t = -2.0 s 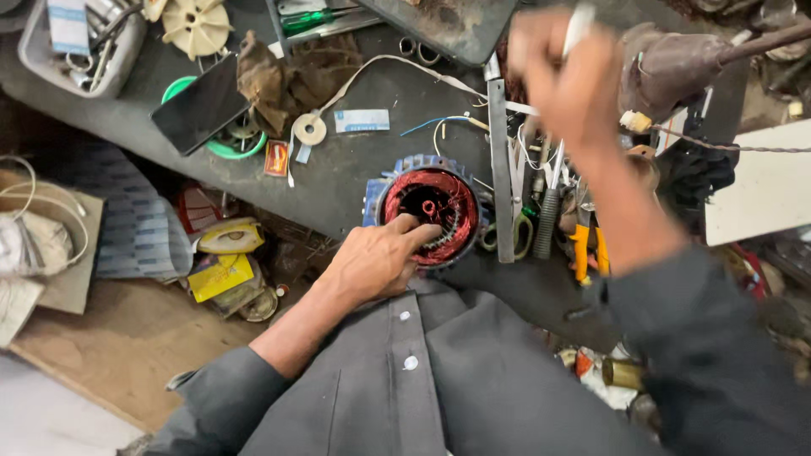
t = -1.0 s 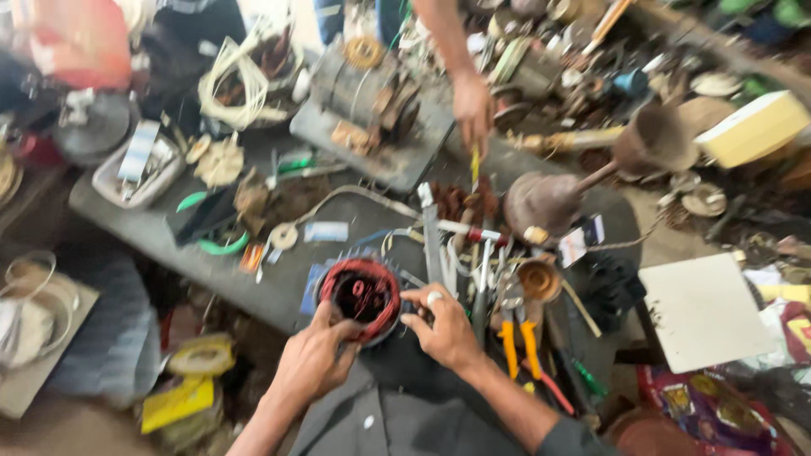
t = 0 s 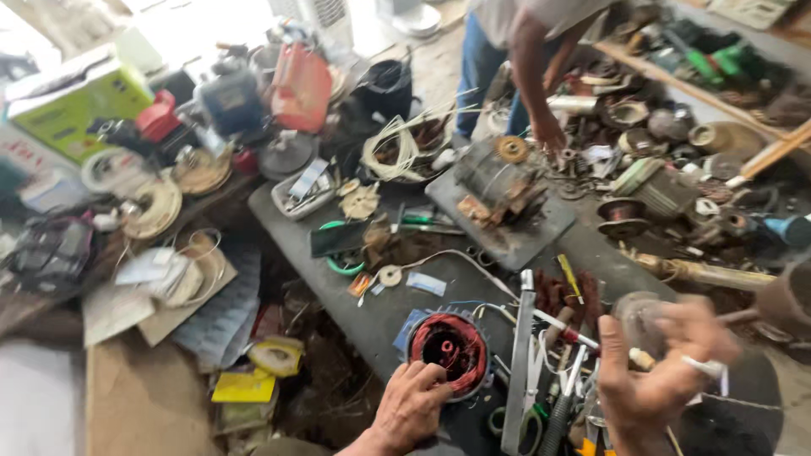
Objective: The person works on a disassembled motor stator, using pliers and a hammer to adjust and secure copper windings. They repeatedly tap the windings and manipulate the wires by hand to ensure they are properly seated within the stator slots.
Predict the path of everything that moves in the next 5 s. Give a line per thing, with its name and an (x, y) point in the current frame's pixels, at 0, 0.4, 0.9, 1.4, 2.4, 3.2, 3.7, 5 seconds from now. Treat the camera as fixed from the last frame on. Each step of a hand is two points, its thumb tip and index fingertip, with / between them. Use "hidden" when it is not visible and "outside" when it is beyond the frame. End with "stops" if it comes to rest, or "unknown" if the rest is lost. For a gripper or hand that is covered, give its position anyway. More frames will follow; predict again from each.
blue motor stator with copper windings: (445, 353) (450, 339) (447, 331) (450, 349) (457, 348) (449, 343) stops
left hand: (437, 400)/(448, 391) (444, 404)/(454, 396) (430, 396)/(431, 382) (433, 363)/(440, 353) (438, 395)/(442, 392) (487, 412)/(488, 384) (491, 399)/(492, 396) (508, 382)/(512, 375)
right hand: (583, 329)/(605, 312) (479, 416)/(480, 393) (451, 396)/(452, 385) (450, 404)/(451, 398) (471, 433)/(470, 421) (490, 403)/(496, 388) (511, 391)/(517, 383) (547, 372)/(542, 371)

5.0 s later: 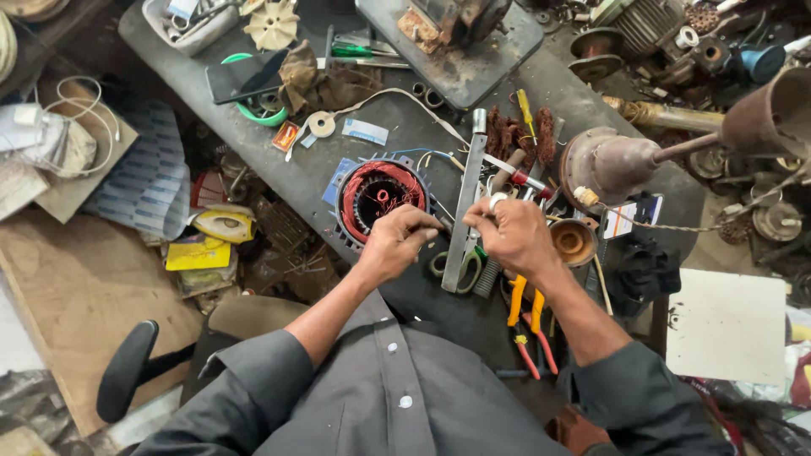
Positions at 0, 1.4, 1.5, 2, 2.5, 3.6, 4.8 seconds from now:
left hand: (432, 235)/(438, 227) (450, 223)/(451, 220) (451, 218)/(452, 214) (450, 228)/(448, 225) (381, 181)/(375, 170) (387, 183)/(389, 169) (366, 134)/(376, 133)
right hand: (474, 223)/(470, 222) (463, 223)/(449, 217) (464, 226)/(453, 215) (478, 204)/(478, 193) (411, 196)/(412, 186) (404, 199)/(408, 199) (395, 183)/(424, 183)

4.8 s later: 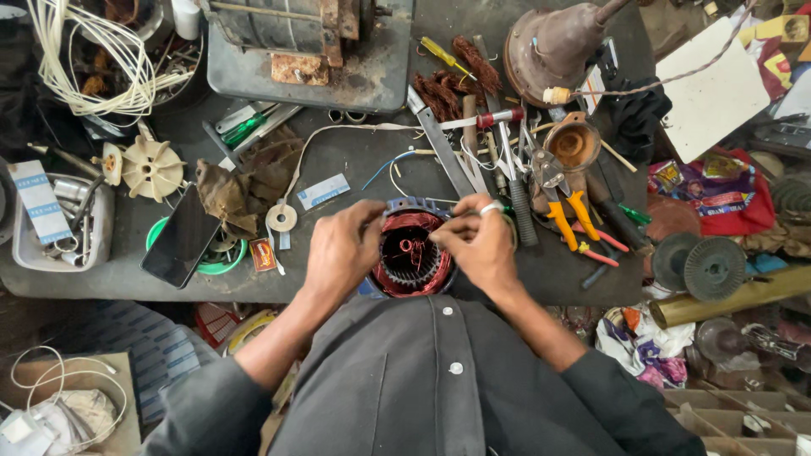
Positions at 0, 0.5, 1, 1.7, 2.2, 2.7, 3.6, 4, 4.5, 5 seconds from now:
blue motor stator with copper windings: (409, 250) (410, 251) (402, 248) (402, 240) (413, 250) (408, 246) (404, 241) (398, 234) stops
left hand: (382, 223)/(385, 212) (396, 263)/(390, 237) (383, 244)/(361, 211) (385, 227)/(382, 199) (371, 253)/(360, 234) (419, 300)/(405, 281) (464, 274)/(455, 277) (447, 274)/(446, 268) (448, 265)/(446, 268) (445, 262)/(443, 260)
right hand: (433, 233)/(456, 210) (412, 159)/(428, 149) (419, 171)/(430, 162) (421, 184)/(425, 176) (466, 257)/(456, 243) (456, 263)/(442, 253) (456, 249)/(440, 255) (462, 239)/(436, 255) (462, 246)/(437, 241) (456, 240)/(443, 236)

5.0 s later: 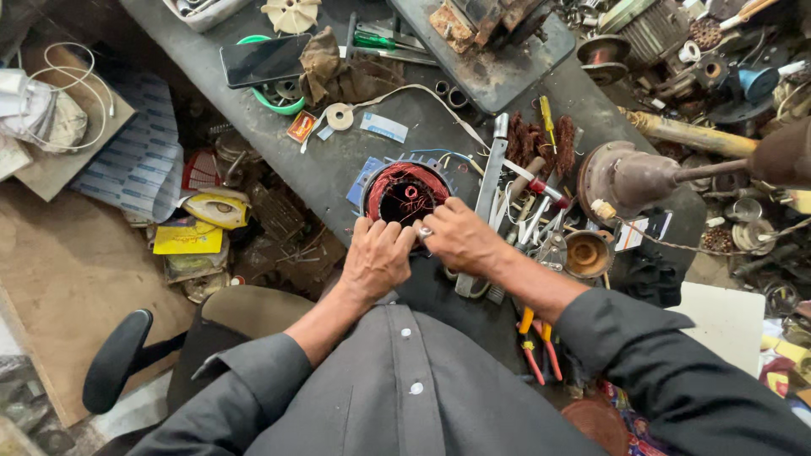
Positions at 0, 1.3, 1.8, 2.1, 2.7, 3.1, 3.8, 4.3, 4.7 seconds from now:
red-headed hammer with grey grip: (525, 238) (525, 238) (525, 238) (525, 238) (525, 238) (525, 238) (537, 236) (533, 206) (504, 214)

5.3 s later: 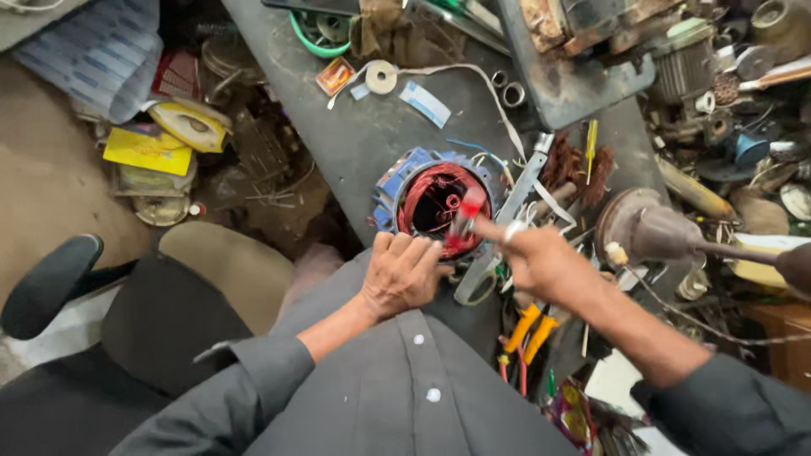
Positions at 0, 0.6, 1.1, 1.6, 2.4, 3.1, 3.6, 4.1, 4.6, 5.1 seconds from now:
blue motor stator with copper windings: (440, 206) (436, 200) (436, 195) (439, 199) (439, 185) (440, 193) (440, 197) (441, 193) (443, 199) (449, 203)
red-headed hammer with grey grip: (539, 252) (544, 246) (541, 247) (523, 261) (499, 255) (523, 255) (535, 243) (538, 236) (558, 246) (542, 238)
left hand: (441, 266)/(433, 243) (433, 260)/(444, 244) (435, 261)/(447, 246) (438, 261)/(450, 248) (431, 261)/(449, 247) (436, 260)/(450, 242) (437, 262)/(450, 245) (434, 261)/(454, 245) (448, 268)/(448, 229) (463, 261)/(454, 238)
right hand: (507, 233)/(480, 203) (516, 248)/(467, 209) (514, 228)/(484, 198) (496, 241)/(481, 211) (476, 240)/(460, 213) (491, 229)/(470, 202) (520, 236)/(471, 193) (510, 230)/(476, 201) (548, 225)/(557, 189) (483, 264)/(465, 192)

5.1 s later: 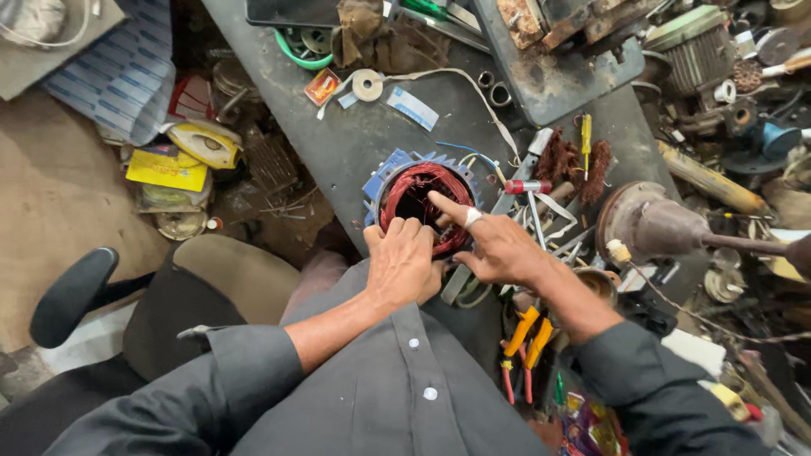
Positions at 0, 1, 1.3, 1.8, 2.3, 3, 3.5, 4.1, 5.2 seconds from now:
blue motor stator with copper windings: (423, 206) (426, 211) (422, 202) (412, 198) (395, 186) (413, 196) (419, 222) (421, 234) (406, 208)
left hand: (443, 264)/(431, 241) (447, 268)/(445, 245) (447, 260)/(446, 228) (426, 264)/(420, 215) (402, 258)/(396, 215) (360, 241)/(345, 195) (346, 259)/(338, 240) (390, 289)/(392, 279) (373, 206)/(382, 200)
right hand: (461, 266)/(436, 195) (467, 263)/(454, 198) (463, 258)/(452, 204) (454, 252)/(406, 187) (449, 238)/(449, 167) (422, 249)/(421, 224) (417, 259)/(431, 255) (403, 293)/(411, 281) (397, 281)/(389, 274)

